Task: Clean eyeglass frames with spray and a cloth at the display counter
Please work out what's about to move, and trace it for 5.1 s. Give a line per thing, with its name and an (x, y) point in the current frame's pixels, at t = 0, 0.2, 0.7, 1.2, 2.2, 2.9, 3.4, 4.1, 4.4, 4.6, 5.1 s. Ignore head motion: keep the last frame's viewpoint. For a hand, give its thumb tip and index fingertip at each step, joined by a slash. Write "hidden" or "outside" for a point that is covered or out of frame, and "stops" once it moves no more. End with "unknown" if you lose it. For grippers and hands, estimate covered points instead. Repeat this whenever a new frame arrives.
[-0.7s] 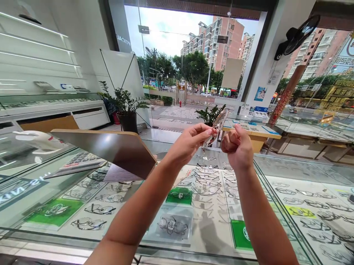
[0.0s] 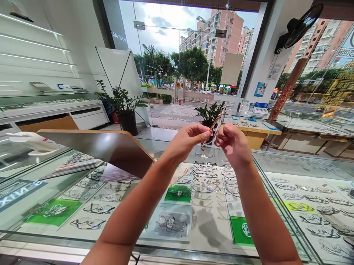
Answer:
thin metal-rimmed eyeglasses: (216, 129) (216, 129) (216, 133) (210, 134) (205, 128) (194, 126) (206, 126) (215, 124) (216, 124) (217, 124) (210, 131)
small white spray bottle: (182, 154) (182, 154) (182, 154) (182, 154) (182, 154) (182, 154) (182, 154) (182, 154) (181, 151) (183, 145) (185, 131)
left hand: (212, 134)/(209, 135) (214, 138)/(208, 137) (215, 142)/(209, 142) (202, 143)/(198, 143) (208, 132)/(201, 134) (198, 119)/(190, 123) (208, 129)/(201, 131) (192, 139)/(185, 132) (188, 154)/(182, 150) (192, 143)/(186, 143) (183, 113)/(191, 135)
right hand: (224, 126)/(232, 138) (217, 139)/(232, 136) (214, 141)/(232, 138) (228, 143)/(236, 140) (212, 139)/(202, 132) (217, 139)/(214, 141) (204, 139)/(203, 131) (214, 130)/(209, 133) (215, 130)/(211, 134) (215, 129)/(212, 133) (208, 132)/(205, 139)

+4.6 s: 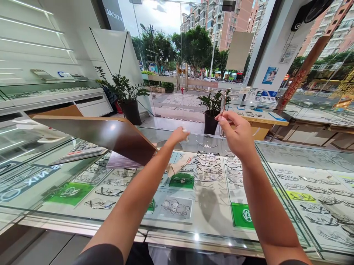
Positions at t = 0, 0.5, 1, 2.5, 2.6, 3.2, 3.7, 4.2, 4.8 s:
thin metal-rimmed eyeglasses: (222, 111) (214, 119) (207, 126) (223, 119) (223, 119) (222, 118) (230, 115) (227, 151) (214, 155)
small white spray bottle: (185, 135) hidden (185, 124) hidden (187, 135) (185, 140) stops
beige cleaning cloth: (178, 166) (178, 166) (178, 166) (178, 166) (178, 166) (178, 166) (178, 166) (186, 161) (200, 171)
left hand: (194, 132)/(188, 132) (184, 98)/(193, 123) (201, 108)/(199, 130) unknown
right hand: (220, 117)/(216, 122) (212, 121)/(208, 128) (206, 126)/(203, 135) (221, 114)/(216, 120) (221, 114)/(215, 120) (220, 115)/(214, 121) (228, 114)/(223, 121) (225, 145)/(222, 150) (220, 153)/(215, 157)

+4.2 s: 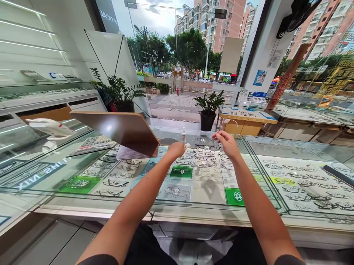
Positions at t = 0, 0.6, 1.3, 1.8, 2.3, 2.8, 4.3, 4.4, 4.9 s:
thin metal-rimmed eyeglasses: (217, 139) (207, 142) stops
beige cleaning cloth: (186, 147) (196, 142) (202, 147) (200, 149) (200, 150) (204, 146) (203, 148) (203, 149) (199, 150)
left hand: (189, 147)/(186, 147) (199, 137)/(199, 143) (204, 142)/(206, 150) (205, 143)/(207, 152) (210, 151)/(209, 150) (210, 152)/(210, 150) (209, 150)/(211, 147) (210, 150)/(211, 147) (204, 141)/(204, 148)
right hand: (215, 134)/(214, 139) (212, 140)/(208, 144) (211, 140)/(207, 142) (207, 143)/(201, 141) (208, 142)/(202, 142) (211, 141)/(206, 139) (209, 141)/(206, 142) stops

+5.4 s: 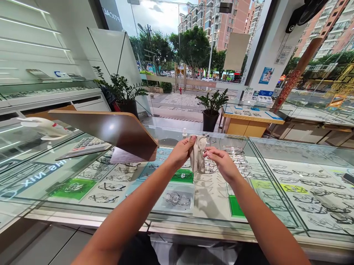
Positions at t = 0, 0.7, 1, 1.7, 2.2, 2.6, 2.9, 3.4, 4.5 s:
thin metal-rimmed eyeglasses: (205, 148) (206, 150) (205, 152) (206, 151) (206, 150) (202, 149) (209, 147) (216, 146) (217, 104)
beige cleaning cloth: (198, 154) (200, 150) (198, 154) (194, 159) (198, 157) (192, 155) (180, 155) (177, 157) (177, 157)
left hand: (197, 136)/(200, 145) (208, 152)/(207, 149) (206, 144)/(205, 150) (204, 144)/(205, 151) (206, 146)/(206, 148) (195, 135)/(201, 147) (193, 139)/(190, 144) (192, 143)/(188, 139) (211, 117)/(198, 94)
right hand: (206, 154)/(204, 156) (204, 157)/(202, 160) (202, 158)/(200, 161) (205, 155)/(202, 160) (205, 155)/(203, 158) (204, 154)/(201, 157) (216, 146)/(212, 148) (222, 146)/(219, 150) (231, 121)/(241, 97)

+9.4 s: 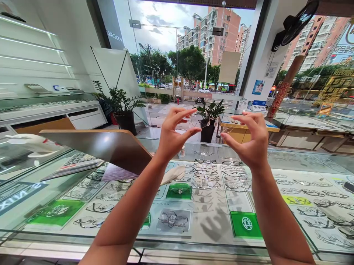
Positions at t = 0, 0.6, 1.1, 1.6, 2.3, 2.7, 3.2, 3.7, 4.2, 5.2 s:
thin metal-rimmed eyeglasses: (212, 120) (212, 121) (212, 121) (211, 120) (213, 120) (213, 120) (211, 120) (211, 120) (212, 131) (213, 133)
left hand: (203, 131)/(197, 110) (202, 131)/(199, 113) (204, 131)/(198, 112) (203, 132)/(197, 111) (205, 132)/(198, 111) (204, 132)/(198, 110) (203, 130)/(197, 110) (204, 129)/(197, 111) (208, 136)/(210, 121) (210, 140)/(213, 121)
right hand: (223, 133)/(230, 119) (223, 134)/(230, 120) (223, 134)/(229, 120) (232, 130)/(237, 119) (240, 121)/(237, 126) (236, 121)/(230, 120) (235, 121)/(227, 120) (234, 122)/(227, 120) (220, 134)/(218, 134) (217, 138)/(217, 139)

